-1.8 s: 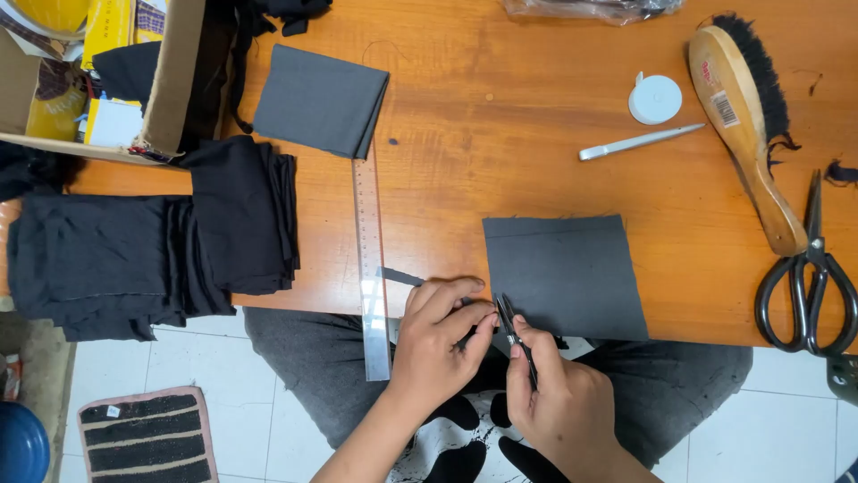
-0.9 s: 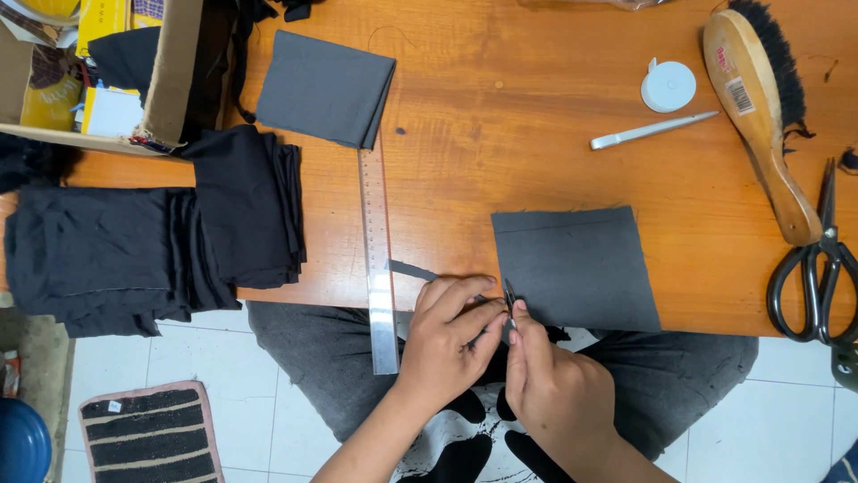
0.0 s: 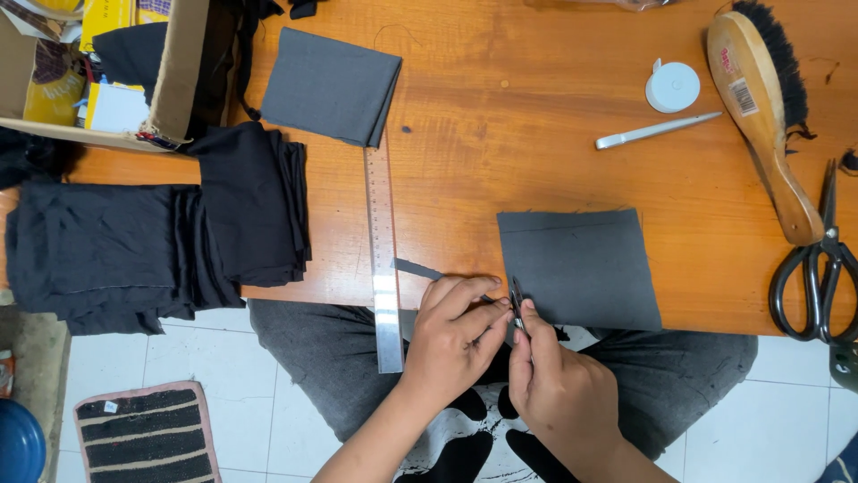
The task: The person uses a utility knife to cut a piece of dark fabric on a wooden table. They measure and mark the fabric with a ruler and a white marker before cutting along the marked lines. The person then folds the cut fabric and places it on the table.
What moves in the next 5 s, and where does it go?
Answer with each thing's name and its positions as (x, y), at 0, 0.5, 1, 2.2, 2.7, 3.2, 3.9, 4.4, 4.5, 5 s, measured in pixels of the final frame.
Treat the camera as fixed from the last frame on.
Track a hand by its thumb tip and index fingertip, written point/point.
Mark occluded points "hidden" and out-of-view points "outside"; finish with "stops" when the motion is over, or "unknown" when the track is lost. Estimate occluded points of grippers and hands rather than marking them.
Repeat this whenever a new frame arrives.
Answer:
dark gray fabric piece: (578, 268) (578, 268) (578, 268) (578, 268) (578, 268) (578, 268) (578, 268) (578, 268) (574, 280) (572, 288)
small thread snips: (519, 315) (518, 316) (517, 317) (518, 316) (520, 319) (524, 319) (525, 319) (572, 358) (549, 361) (523, 366)
thin gray fabric strip: (429, 272) (429, 272) (431, 272) (434, 272) (434, 271) (430, 269) (431, 269) (444, 276) (443, 289) (447, 300)
left hand: (510, 310)/(508, 306) (507, 311)/(496, 321) (504, 312)/(495, 329) (508, 305)/(492, 328) (521, 329)/(508, 303) (521, 314)/(516, 269) (504, 328)/(515, 266) (506, 314)/(504, 307) (509, 329)/(503, 322) (510, 341)/(505, 335)
right hand: (521, 338)/(527, 307) (533, 338)/(525, 315) (532, 334)/(524, 310) (535, 338)/(527, 311) (534, 340)/(531, 313) (540, 341)/(535, 315) (540, 343)/(536, 315) (575, 356)/(560, 365) (559, 362)/(527, 378) (528, 362)/(514, 387)

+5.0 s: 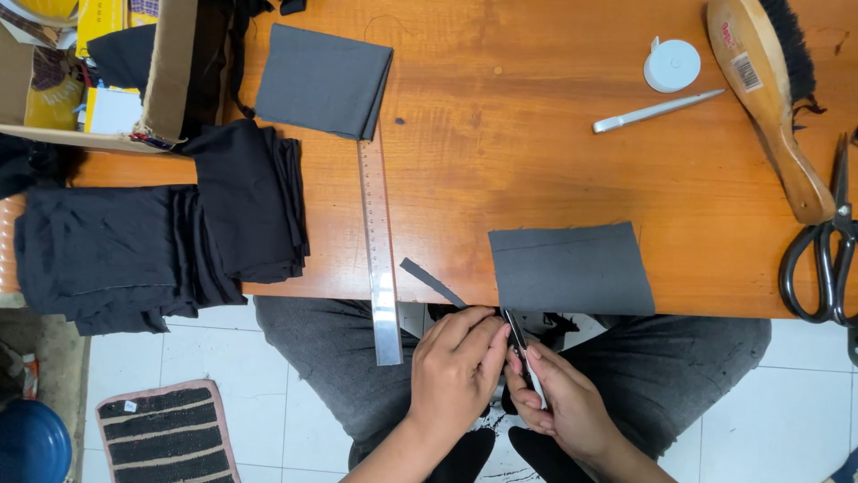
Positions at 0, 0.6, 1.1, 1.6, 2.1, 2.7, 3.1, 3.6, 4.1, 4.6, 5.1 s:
dark gray fabric piece: (570, 274) (582, 283) (596, 283) (528, 220) (581, 229) (546, 244) stops
small thread snips: (523, 354) (528, 354) (547, 332) (591, 262) (666, 315) (535, 337) (532, 328) (530, 315) (532, 321) (525, 322) (522, 322)
thin gray fabric strip: (442, 288) (452, 297) (470, 303) (452, 299) (482, 297) (492, 326) (493, 318) hidden hidden hidden hidden
left hand: (506, 328)/(502, 322) (508, 332)/(511, 350) (530, 343)/(529, 345) (493, 316)/(498, 315) (506, 301)/(498, 305) (483, 336)/(489, 347) (494, 325)/(499, 314) (490, 319)/(492, 312) (489, 321)/(495, 317) (491, 323)/(496, 321) (494, 325)/(501, 327)
right hand: (528, 350)/(514, 375) (533, 345)/(518, 372) (568, 316)/(606, 357) (575, 266)/(597, 276) (629, 313)/(674, 316) (557, 332)/(537, 364) (544, 326)/(564, 364) (541, 308)/(574, 334) (541, 309)/(577, 342) (532, 310)/(570, 341) (530, 310)/(568, 339)

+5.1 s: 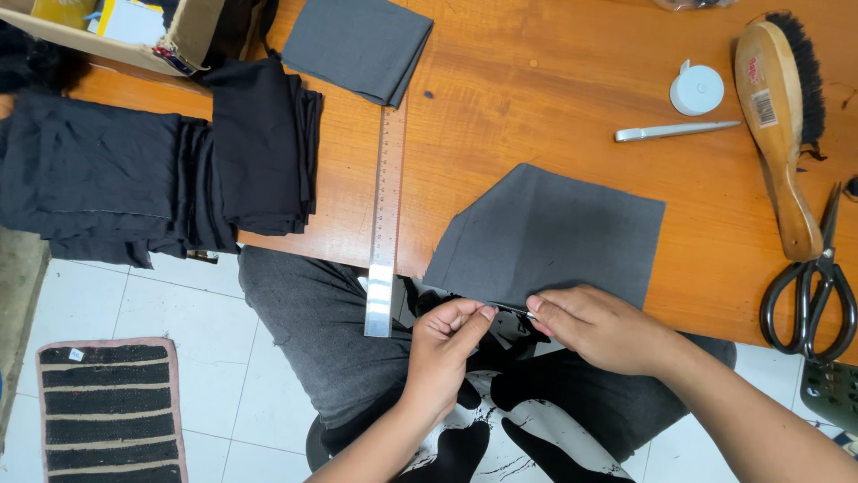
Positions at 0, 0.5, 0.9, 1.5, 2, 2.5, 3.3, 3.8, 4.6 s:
left hand: (491, 311)/(498, 313) (493, 315)/(499, 308) (492, 316)/(498, 313) (490, 318)/(495, 319) (483, 318)/(490, 321) (482, 319)/(488, 324) (467, 301)/(462, 329) (466, 302)/(450, 338) (468, 304)/(456, 338)

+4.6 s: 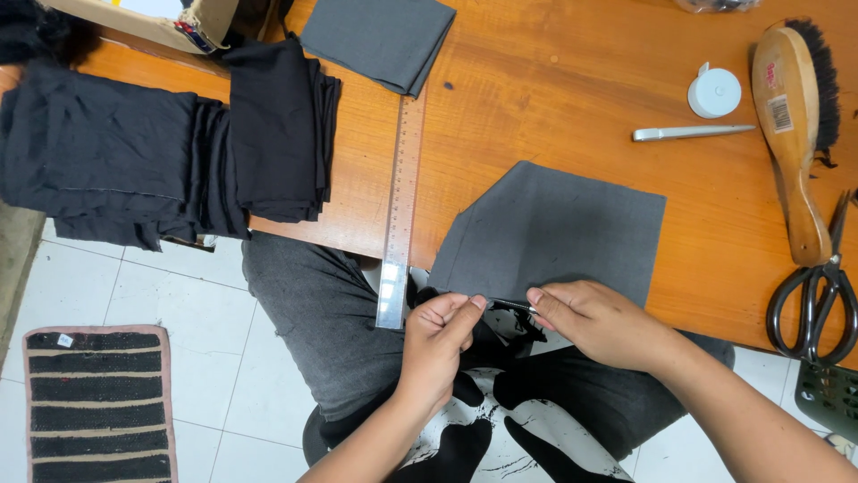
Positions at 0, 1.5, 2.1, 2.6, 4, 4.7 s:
dark gray fabric piece: (552, 239) (525, 231) (552, 259) stops
small thread snips: (520, 306) (564, 244) (518, 326) (507, 315) (495, 301) (491, 298)
left hand: (482, 298)/(470, 332) (468, 288)/(472, 286) (472, 298)/(479, 295) (475, 295)/(478, 297) (478, 296)/(482, 302) (480, 301)/(484, 309)
right hand: (530, 291)/(560, 329) (578, 234)/(577, 272) (532, 321)/(537, 370) (520, 306)/(524, 351) (504, 297)/(528, 340) (503, 293)/(515, 336)

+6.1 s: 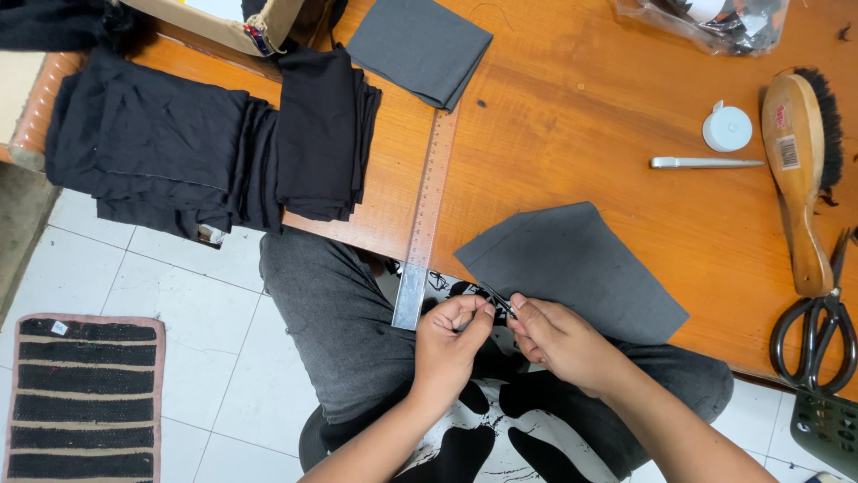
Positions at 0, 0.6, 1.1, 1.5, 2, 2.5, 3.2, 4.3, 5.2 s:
dark gray fabric piece: (568, 272) (568, 272) (568, 272) (568, 272) (568, 272) (581, 268) (571, 238) stops
small thread snips: (503, 303) (502, 304) (503, 305) (503, 305) (514, 303) (592, 283) (542, 292) (521, 283) (518, 284)
thin gray fabric strip: (464, 323) (462, 324) (461, 324) (458, 324) (454, 316) (461, 312) (462, 306) (459, 310) (458, 314)
left hand: (491, 308)/(496, 312) (490, 309)/(496, 312) (487, 310)/(495, 311) (483, 309)/(491, 310) (478, 294)/(484, 296) (490, 303)/(484, 298) (484, 289)/(493, 294) (482, 295)/(490, 302) (483, 299)/(491, 306)
right hand: (515, 298)/(528, 337) (513, 298)/(527, 336) (512, 298)/(529, 341) (513, 297)/(526, 340) (521, 293)/(556, 326) (591, 271)/(609, 305) (550, 280)/(574, 321) (530, 274)/(559, 315) (526, 275)/(555, 314)

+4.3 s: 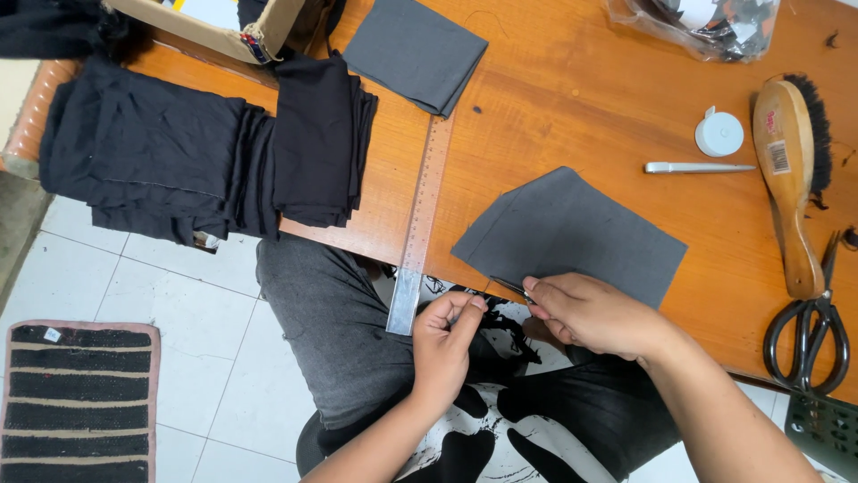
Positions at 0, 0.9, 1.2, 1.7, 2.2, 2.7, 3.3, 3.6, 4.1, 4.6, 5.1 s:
dark gray fabric piece: (567, 244) (567, 244) (567, 244) (567, 244) (567, 244) (567, 244) (567, 244) (567, 244) (567, 244) (563, 253) (553, 226)
small thread snips: (516, 288) (514, 289) (508, 287) (503, 285) (500, 284) (498, 283) (492, 282) (490, 280) (571, 299) (656, 319) (637, 347)
left hand: (478, 301)/(486, 307) (479, 304)/(487, 311) (480, 307)/(489, 317) (481, 308)/(487, 321) (481, 310)/(486, 322) (481, 312)/(488, 321) (481, 314)/(489, 324) (484, 318)/(492, 327) (488, 322)/(492, 335) (524, 370)/(523, 362) (522, 234)/(530, 196)
right hand: (526, 279)/(554, 320) (521, 280)/(550, 319) (516, 278)/(546, 317) (511, 274)/(543, 315) (509, 274)/(538, 317) (509, 274)/(535, 314) (502, 270)/(537, 311) (500, 271)/(537, 304) (498, 288)/(538, 319) (625, 319)/(653, 319) (626, 341)/(638, 351)

